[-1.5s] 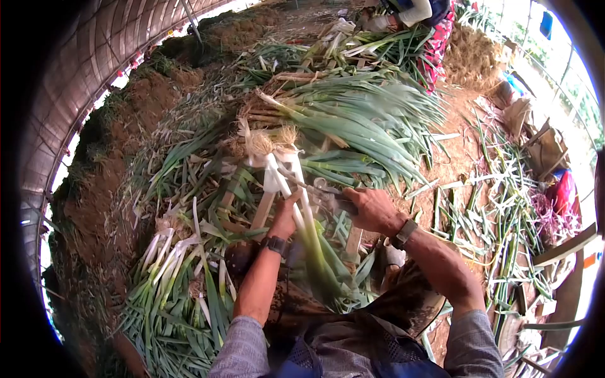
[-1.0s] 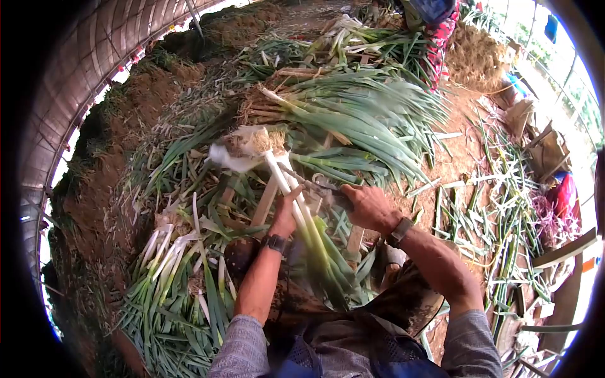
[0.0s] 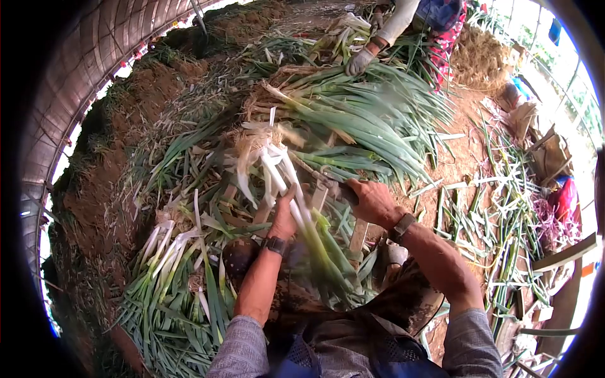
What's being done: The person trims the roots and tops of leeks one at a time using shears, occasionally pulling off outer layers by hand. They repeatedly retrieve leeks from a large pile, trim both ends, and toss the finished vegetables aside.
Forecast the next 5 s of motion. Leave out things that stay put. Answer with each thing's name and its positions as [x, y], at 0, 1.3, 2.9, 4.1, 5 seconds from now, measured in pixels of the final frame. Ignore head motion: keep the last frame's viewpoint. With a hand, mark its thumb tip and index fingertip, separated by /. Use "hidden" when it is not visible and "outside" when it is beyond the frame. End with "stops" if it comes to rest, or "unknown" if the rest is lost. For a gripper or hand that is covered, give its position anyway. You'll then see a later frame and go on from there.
black-handled metal trimming tool: [331, 184] [419, 143] [359, 183] [387, 164] [387, 171]
pair of peeled leeks: [306, 225] [305, 227] [154, 270] hidden hidden
bundle of unpeeled leeks: [348, 118] [348, 118] [348, 118] [331, 147] [319, 168]
left hand: [292, 182]/[306, 184] [309, 202]/[311, 206] [167, 251]/[164, 249] [326, 118]/[318, 119] [318, 133]/[305, 142]
right hand: [352, 198]/[347, 186] [403, 157]/[405, 154] [374, 203]/[374, 186] [407, 176]/[403, 168] [404, 184]/[399, 172]

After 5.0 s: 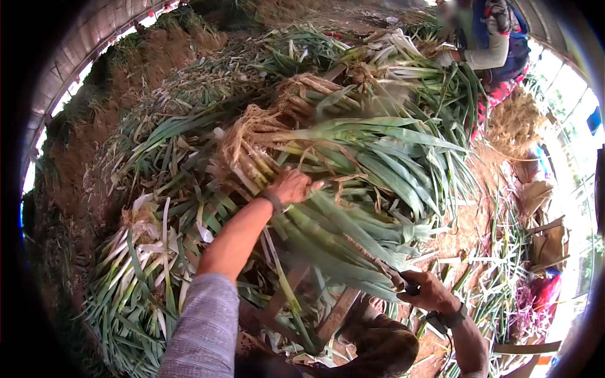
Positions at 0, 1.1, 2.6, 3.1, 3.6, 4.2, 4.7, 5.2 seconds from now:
black-handled metal trimming tool: [388, 272] [396, 291] [324, 320] [343, 331] [325, 320] [324, 325] [326, 324] [323, 317]
bundle of unpeeled leeks: [310, 215] [306, 263] [320, 244] stops
thick long leek: hidden hidden [281, 279] [287, 295] stops
left hand: [320, 186]/[300, 190] [319, 235]/[323, 227] [250, 257]/[255, 254] [273, 285]/[281, 286] [272, 301]/[276, 298] [270, 289]/[269, 288] [264, 289]/[268, 288] [275, 286]/[278, 283]
right hand: [400, 295]/[400, 277] [404, 314]/[405, 294] [341, 334]/[342, 321] [365, 343]/[361, 332] [344, 334]/[343, 319] [348, 337]/[347, 328] [346, 340]/[348, 327] [342, 333]/[341, 316]

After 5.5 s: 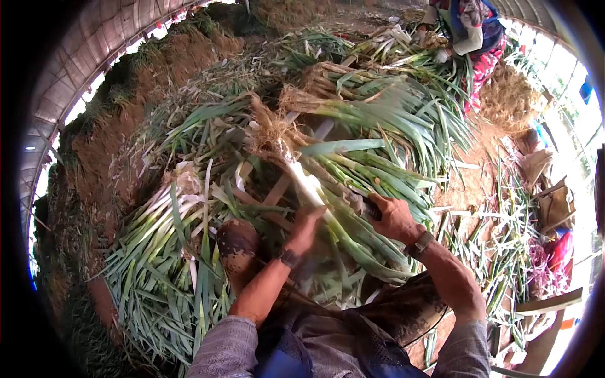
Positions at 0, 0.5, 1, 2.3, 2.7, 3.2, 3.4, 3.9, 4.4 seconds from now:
black-handled metal trimming tool: [357, 202] [351, 219] [349, 184] [335, 186] [343, 183] [344, 194] [356, 212] [357, 225] [366, 220]
thick long leek: [326, 214] [310, 207] [324, 198] [315, 203] [322, 209] [312, 201] [305, 202] [257, 184] [109, 145]
left hand: [322, 205]/[328, 201] [282, 170]/[290, 170] [308, 172]/[312, 172] [286, 160]/[304, 174] [304, 162]/[307, 176] [282, 160]/[295, 167] [289, 174]/[294, 180] [224, 147]/[234, 152] [99, 89]/[103, 85]
right hand: [370, 215]/[368, 199] [371, 226]/[368, 216] [358, 196]/[363, 178] [350, 194]/[351, 179] [355, 194]/[357, 177] [362, 202]/[357, 189] [371, 219]/[362, 206] [372, 232]/[367, 223] [380, 232]/[376, 223]

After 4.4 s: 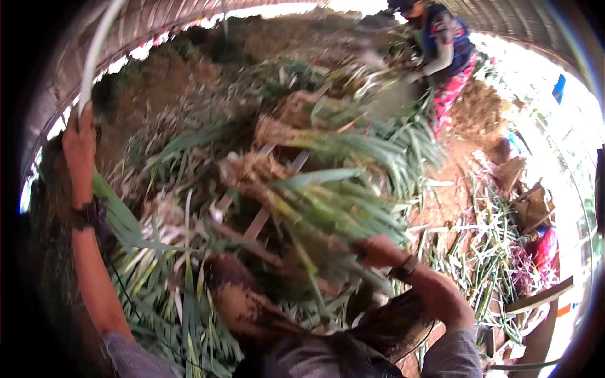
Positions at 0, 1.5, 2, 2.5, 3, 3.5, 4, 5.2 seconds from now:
black-handled metal trimming tool: [345, 248] [354, 230] [346, 227] [325, 217] [341, 236] [326, 214] [329, 212] [343, 245]
thick long leek: [95, 175] [188, 251] stops
thick leek: hidden [323, 226] [327, 233] [327, 235] [295, 228] [297, 228] [296, 233] [97, 204]
left hand: [86, 116]/[89, 111] [303, 204]/[304, 204] [316, 218]/[317, 219] [315, 220]/[316, 220] [265, 194]/[280, 199] [271, 193]/[298, 207] [266, 193]/[292, 201] [100, 148]/[97, 157]
right hand: [360, 258]/[355, 250] [367, 240]/[366, 230] [356, 236]/[356, 227] [338, 223]/[337, 218] [361, 241]/[357, 232] [339, 224]/[337, 207] [342, 223]/[341, 206] [358, 252]/[360, 247]

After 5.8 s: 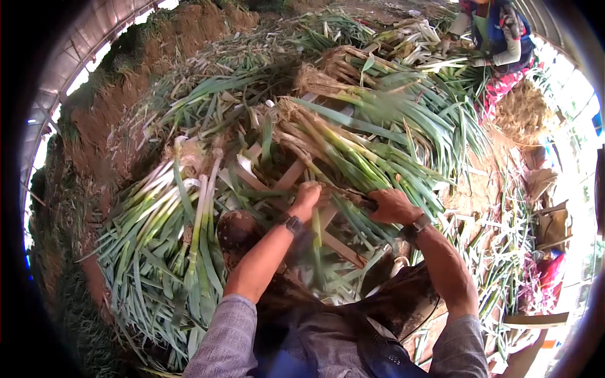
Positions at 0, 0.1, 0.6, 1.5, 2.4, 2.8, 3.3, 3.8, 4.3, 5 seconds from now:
black-handled metal trimming tool: [354, 198] [357, 201] [384, 219] [370, 214] [368, 204] [370, 202] [373, 223] [359, 213] [373, 216] [385, 189]
slender leek: [326, 181] [326, 181] [336, 199] [328, 194] [338, 198] [347, 208] [349, 220] [350, 222] [346, 223] [164, 131]
left hand: [321, 184]/[326, 183] [321, 182]/[326, 182] [318, 175]/[320, 175] [310, 179]/[313, 181] [312, 170]/[322, 172] [340, 195]/[343, 192] [341, 207]/[344, 208] [345, 213]/[347, 214] [339, 212]/[345, 218] [134, 84]/[143, 86]
right hand: [373, 210]/[371, 200] [377, 211]/[376, 201] [400, 228]/[397, 218] [386, 223]/[385, 215] [380, 213]/[379, 202] [383, 212]/[382, 201] [391, 229]/[389, 220] [373, 218]/[372, 210] [386, 222]/[385, 211] [399, 204]/[399, 196]

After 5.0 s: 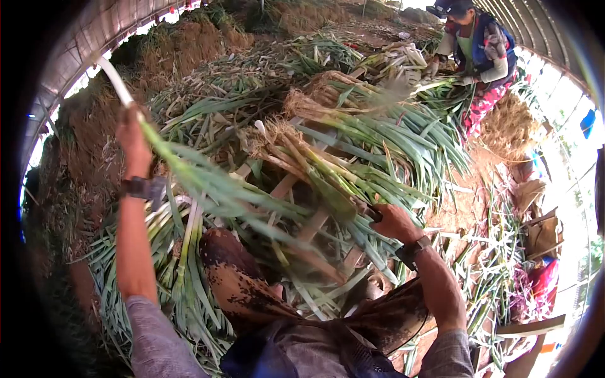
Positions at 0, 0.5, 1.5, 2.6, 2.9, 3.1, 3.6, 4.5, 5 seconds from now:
black-handled metal trimming tool: [362, 207] [358, 208] [372, 236] [335, 208] [336, 212] [353, 220] [376, 229] [361, 233] [346, 216]
slender leek: [161, 146] [175, 216] hidden hidden hidden hidden hidden hidden hidden
slender leek: hidden [314, 181] [324, 212] [322, 221] [320, 223] [310, 219] [292, 201] stops
thin leek: hidden hidden hidden [330, 191] [330, 191] [330, 191] [326, 200] [320, 208] [318, 210]
left hand: [136, 101]/[143, 104] [246, 160]/[247, 165] [330, 210]/[328, 211] [339, 230]/[337, 234] [336, 233]/[333, 235] [320, 222]/[320, 222] [315, 191]/[313, 190] [322, 200]/[323, 201] [320, 207]/[321, 209]
right hand: [376, 221]/[376, 214] [370, 217]/[371, 209] [387, 246]/[387, 242] [342, 218]/[347, 212] [344, 222]/[348, 213] [363, 233]/[365, 223] [384, 243]/[386, 232] [376, 242]/[373, 234] [358, 226]/[359, 218]

